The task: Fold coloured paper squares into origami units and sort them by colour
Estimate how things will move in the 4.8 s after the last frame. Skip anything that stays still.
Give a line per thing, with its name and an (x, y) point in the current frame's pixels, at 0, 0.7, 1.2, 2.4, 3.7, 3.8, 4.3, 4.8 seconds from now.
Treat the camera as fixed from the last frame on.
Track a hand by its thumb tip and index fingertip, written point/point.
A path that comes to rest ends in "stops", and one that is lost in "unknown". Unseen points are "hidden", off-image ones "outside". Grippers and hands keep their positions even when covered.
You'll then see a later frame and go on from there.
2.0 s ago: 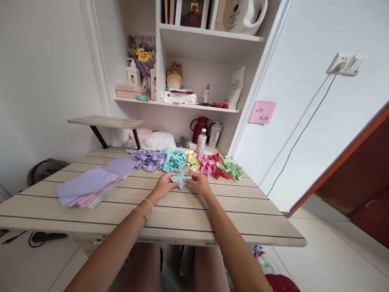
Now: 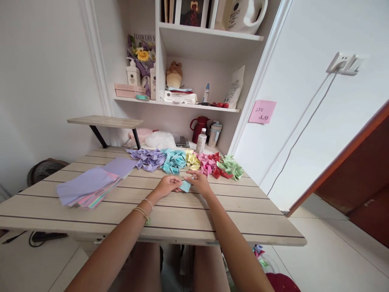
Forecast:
light blue origami paper: (185, 186) (180, 176) (181, 178) (185, 176) (184, 177) (184, 177) (181, 178) (181, 177)
left hand: (184, 184)/(182, 185) (180, 179)/(178, 180) (182, 183)/(181, 179) (183, 189)/(187, 175) (181, 178)/(182, 173) (182, 179)/(182, 174) (179, 176)/(179, 174) (181, 182)/(181, 173)

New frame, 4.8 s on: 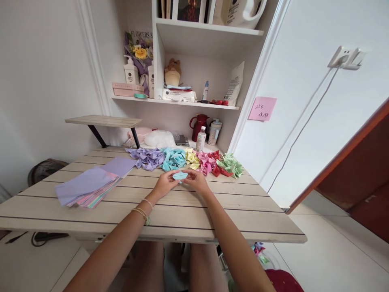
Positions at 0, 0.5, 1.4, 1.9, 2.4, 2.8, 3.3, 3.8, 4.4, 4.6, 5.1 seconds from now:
left hand: (180, 181)/(180, 172) (178, 180)/(182, 177) (179, 174)/(178, 180) (179, 175)/(180, 180) (180, 176)/(179, 186) (183, 185)/(182, 186) (178, 182)/(180, 181) (183, 182)/(182, 181) (180, 176)/(180, 178) stops
right hand: (182, 181)/(182, 172) (183, 179)/(182, 175) (184, 179)/(182, 174) (185, 174)/(184, 174) (182, 182)/(183, 179) (182, 180)/(182, 180) (182, 182)/(181, 181) (181, 182)/(182, 182) (185, 175)/(184, 171) (183, 179)/(182, 172) (185, 178)/(182, 177)

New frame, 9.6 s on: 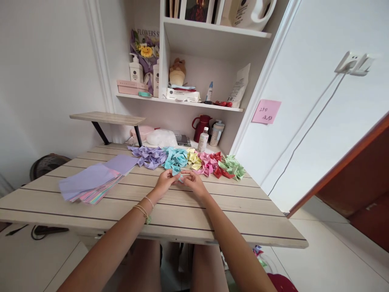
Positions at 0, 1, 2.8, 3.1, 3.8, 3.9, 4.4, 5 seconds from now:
lavender paper square: (88, 179) (88, 179) (135, 170) (179, 180) (185, 168) (183, 167) (184, 166) (179, 167)
left hand: (182, 176)/(178, 177) (174, 169)/(177, 171) (177, 172)/(179, 169) (178, 173)/(173, 163) (176, 170)/(175, 171) (175, 170)/(173, 170) (174, 168)/(168, 165) (180, 177)/(177, 172)
right hand: (182, 180)/(181, 174) (187, 176)/(186, 176) (162, 165)/(158, 164) (198, 173)/(196, 174) (189, 177)/(190, 170) (188, 177)/(189, 173) (193, 171)/(196, 167) (182, 182)/(183, 170)

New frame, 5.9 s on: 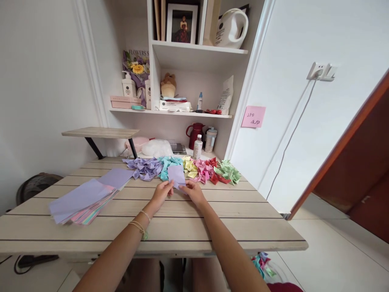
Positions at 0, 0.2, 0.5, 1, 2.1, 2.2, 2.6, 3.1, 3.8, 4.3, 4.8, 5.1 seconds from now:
lavender paper square: (176, 176) (177, 176) (178, 181) (178, 184) (180, 185) (180, 185) (180, 185) (181, 187) (181, 194) (175, 192) (181, 186) (180, 187)
left hand: (175, 183)/(174, 188) (175, 183)/(176, 183) (178, 187)/(176, 178) (176, 185)/(172, 179) (176, 184)/(175, 183) (176, 184)/(176, 183) (176, 185)/(176, 184) (176, 184)/(175, 183) (177, 183)/(178, 186) (175, 184)/(172, 183) (178, 186)/(177, 185) (175, 183)/(174, 185)
right hand: (181, 187)/(181, 187) (181, 188)/(181, 181) (180, 189)/(181, 182) (183, 185)/(185, 178) (184, 184)/(185, 178) (184, 185)/(185, 178) (184, 185)/(182, 180) (184, 188)/(183, 182) (185, 193)/(181, 189) (179, 195)/(178, 190) (182, 187)/(183, 185) (184, 182)/(185, 185)

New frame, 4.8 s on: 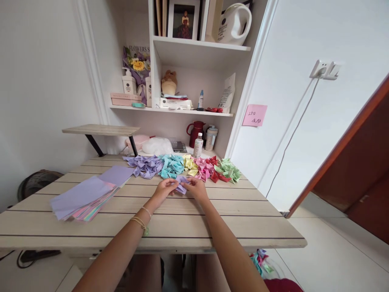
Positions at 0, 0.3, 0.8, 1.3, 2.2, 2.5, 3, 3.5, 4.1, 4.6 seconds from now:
right hand: (182, 184)/(184, 183) (185, 180)/(185, 183) (185, 180)/(188, 180) (181, 186)/(180, 180) (187, 178)/(186, 185) (187, 178)/(185, 182) (184, 181)/(182, 185) (185, 183)/(183, 178) (185, 184)/(183, 180) (185, 180)/(182, 182)

